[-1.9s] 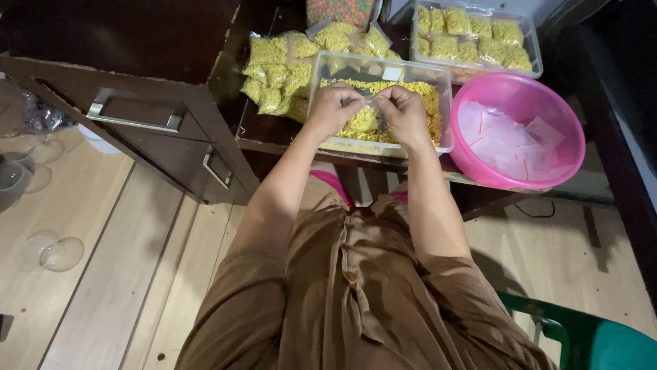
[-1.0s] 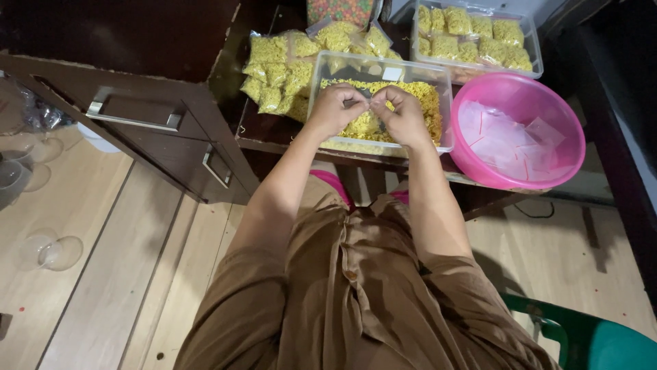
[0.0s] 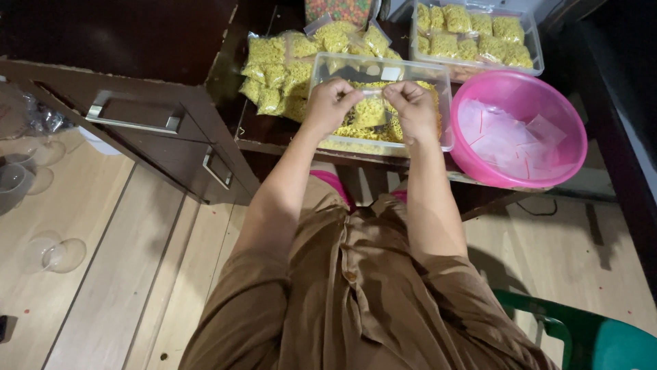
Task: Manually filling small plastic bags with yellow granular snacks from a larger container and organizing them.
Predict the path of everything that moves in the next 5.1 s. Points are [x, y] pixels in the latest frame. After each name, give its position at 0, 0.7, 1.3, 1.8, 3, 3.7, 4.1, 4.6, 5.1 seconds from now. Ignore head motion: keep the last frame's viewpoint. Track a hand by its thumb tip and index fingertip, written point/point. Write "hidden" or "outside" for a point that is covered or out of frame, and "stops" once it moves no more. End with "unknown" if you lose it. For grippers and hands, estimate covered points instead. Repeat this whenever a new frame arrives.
small zip bag of yellow snacks: [369, 109] [357, 80] [336, 32] stops
small zip bag of yellow snacks: hidden hidden hidden hidden [513, 90] [362, 98] [351, 97] [355, 91] [346, 81]
left hand: [364, 97]/[355, 103] [359, 89]/[358, 76] [325, 33]/[313, 19] [370, 101]/[372, 96] [373, 104]/[372, 96] [359, 100]/[360, 100] [356, 99]/[349, 96] [363, 102]/[357, 89] [368, 90]/[354, 63]
right hand: [381, 90]/[382, 92] [370, 104]/[381, 76] [476, 142]/[478, 117] [497, 135]/[492, 142] [536, 86]/[535, 91] [367, 84]/[369, 77] [356, 105]/[354, 100] [379, 83]/[376, 81] [387, 123]/[366, 116]

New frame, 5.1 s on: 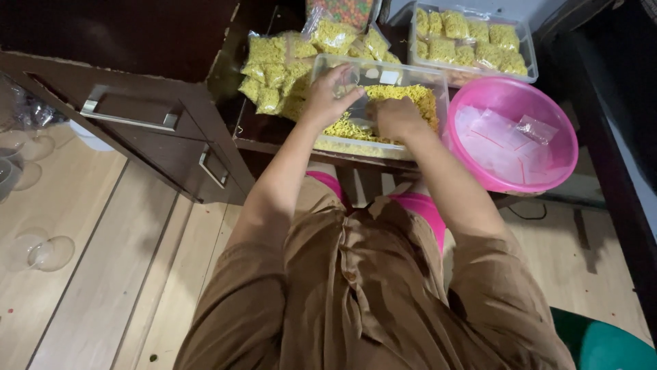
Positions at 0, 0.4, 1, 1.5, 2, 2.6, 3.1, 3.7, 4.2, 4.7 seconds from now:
small zip bag of yellow snacks: [345, 82] [347, 87] [344, 88] [347, 91] [352, 101] [353, 93] [340, 83] [340, 87] [344, 89] [346, 92]
metal spoon: [374, 121] [388, 72] [411, 132] [373, 133] [379, 101] [358, 85] [400, 99] [353, 126] [369, 105] [355, 85]
left hand: [366, 91]/[353, 65] [362, 95]/[360, 82] [366, 98]/[357, 75] [360, 97]/[356, 82] [350, 108]/[354, 98] [371, 112]/[353, 95] [356, 92]/[344, 78] [353, 96]/[345, 80] [352, 101]/[345, 81] [354, 106]/[348, 86]
right hand: [384, 125]/[363, 118] [409, 83]/[411, 88] [429, 124]/[408, 86] [377, 135]/[388, 134] [393, 103]/[384, 101] [368, 88]/[365, 97] [408, 89]/[397, 91] [362, 137]/[350, 117] [384, 114]/[370, 96] [373, 93]/[369, 93]

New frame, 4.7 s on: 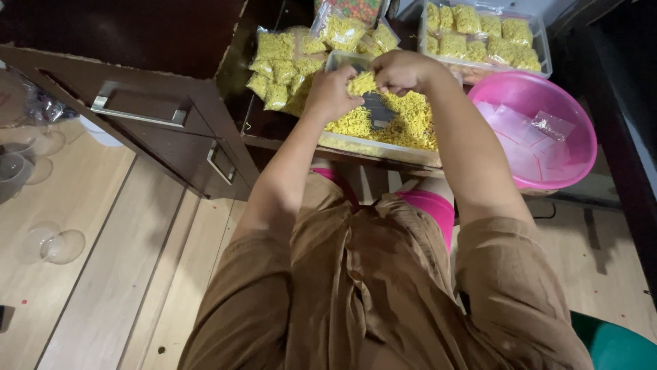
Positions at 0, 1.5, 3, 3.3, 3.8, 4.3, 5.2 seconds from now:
small zip bag of yellow snacks: [355, 88] [349, 83] [353, 81] [350, 80] [375, 93] stops
metal spoon: [364, 81] [375, 121] [360, 79] [378, 75] hidden hidden [383, 116]
left hand: [363, 102]/[357, 82] [361, 97]/[355, 74] [367, 95]/[354, 77] [362, 93]/[356, 70] [371, 85]/[370, 62] [364, 75]/[366, 75] [368, 80]/[371, 76]
right hand: [383, 89]/[379, 89] [389, 120]/[377, 116] [374, 79]/[364, 86] [384, 81]/[381, 76] [387, 75]/[386, 81] [392, 70]/[390, 75] [394, 72]/[390, 75]

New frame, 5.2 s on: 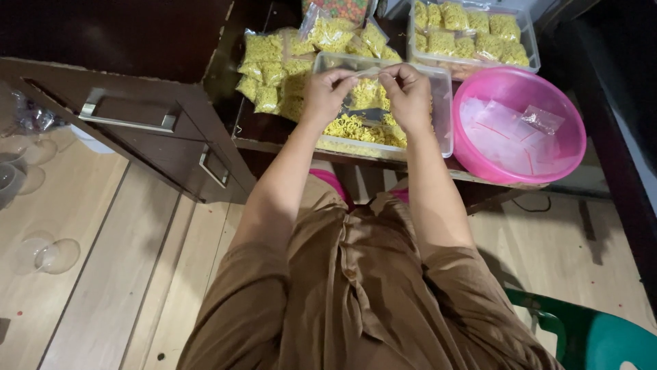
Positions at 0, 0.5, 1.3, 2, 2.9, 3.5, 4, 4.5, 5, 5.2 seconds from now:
small zip bag of yellow snacks: [366, 91] [364, 94] [362, 104] [363, 106] [365, 93] [362, 83] [376, 100] [376, 91] stops
left hand: [357, 81]/[360, 77] [356, 80]/[357, 84] [363, 86]/[363, 90] [362, 90]/[362, 89] [349, 74]/[352, 82] [365, 82]/[355, 88] [353, 69]/[347, 67] [369, 82]/[365, 76] [374, 111]/[362, 92] [368, 102]/[356, 78]
right hand: [382, 72]/[378, 76] [373, 78]/[372, 72] [367, 83]/[366, 84] [369, 87]/[367, 89] [386, 69]/[378, 65] [373, 76]/[376, 89] [381, 95]/[383, 95] [372, 101]/[372, 88] [375, 95]/[378, 85] [371, 89]/[384, 84]

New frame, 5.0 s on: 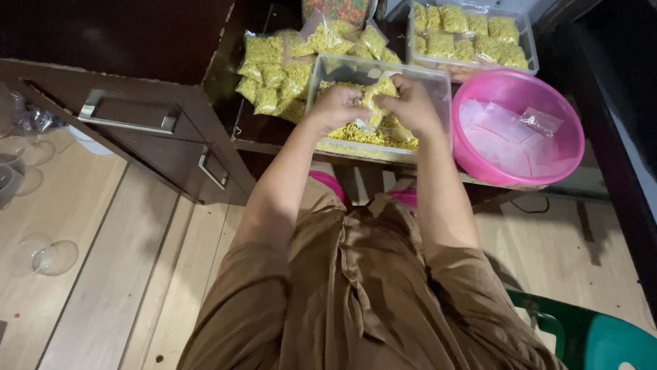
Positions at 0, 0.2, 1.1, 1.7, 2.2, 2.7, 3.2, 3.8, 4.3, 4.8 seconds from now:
small zip bag of yellow snacks: [378, 99] [380, 94] [338, 41] stops
small zip bag of yellow snacks: hidden hidden hidden hidden hidden [437, 96] [377, 100] [363, 98] [338, 84] [340, 90]
metal spoon: hidden hidden hidden hidden hidden hidden hidden hidden [374, 126] [405, 118]
left hand: [375, 113]/[362, 94] [369, 104]/[357, 80] [345, 80]/[346, 69] [358, 98]/[358, 93] [363, 100]/[363, 97] [387, 120]/[383, 78] [368, 103]/[369, 107] [373, 112]/[365, 60] [360, 95]/[346, 72] [361, 101]/[349, 82]
right hand: [375, 97]/[378, 87] [372, 91]/[384, 87] [362, 67]/[379, 49] [420, 125]/[425, 117] [512, 136]/[509, 140] [460, 93]/[450, 92] [385, 105]/[386, 87] [369, 113]/[367, 113] [395, 138]/[368, 127] [414, 119]/[401, 115]

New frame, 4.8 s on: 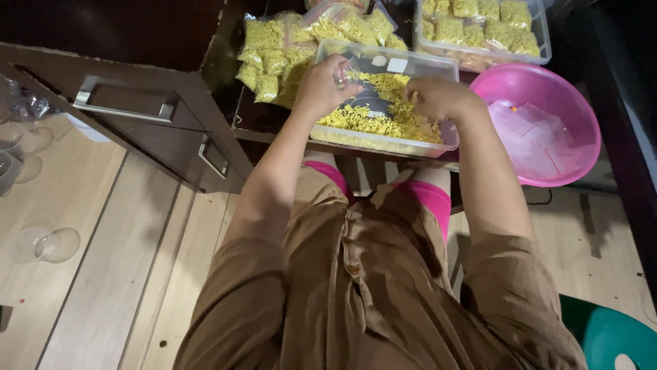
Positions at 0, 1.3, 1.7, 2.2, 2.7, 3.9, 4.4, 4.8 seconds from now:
metal spoon: [409, 107] [378, 76] [353, 78] [395, 62] [373, 122] [365, 71] [396, 63] [415, 58]
left hand: [363, 89]/[351, 69] [358, 99]/[352, 79] [367, 100]/[355, 70] [357, 92]/[351, 78] [359, 95]/[351, 83] [356, 92]/[348, 74] stops
right hand: [418, 108]/[405, 104] [401, 55]/[402, 50] [358, 74]/[356, 79] [414, 56]/[412, 57] [373, 118]/[367, 121] [380, 70]/[379, 68] [407, 37]/[383, 51] [442, 77]/[442, 81]

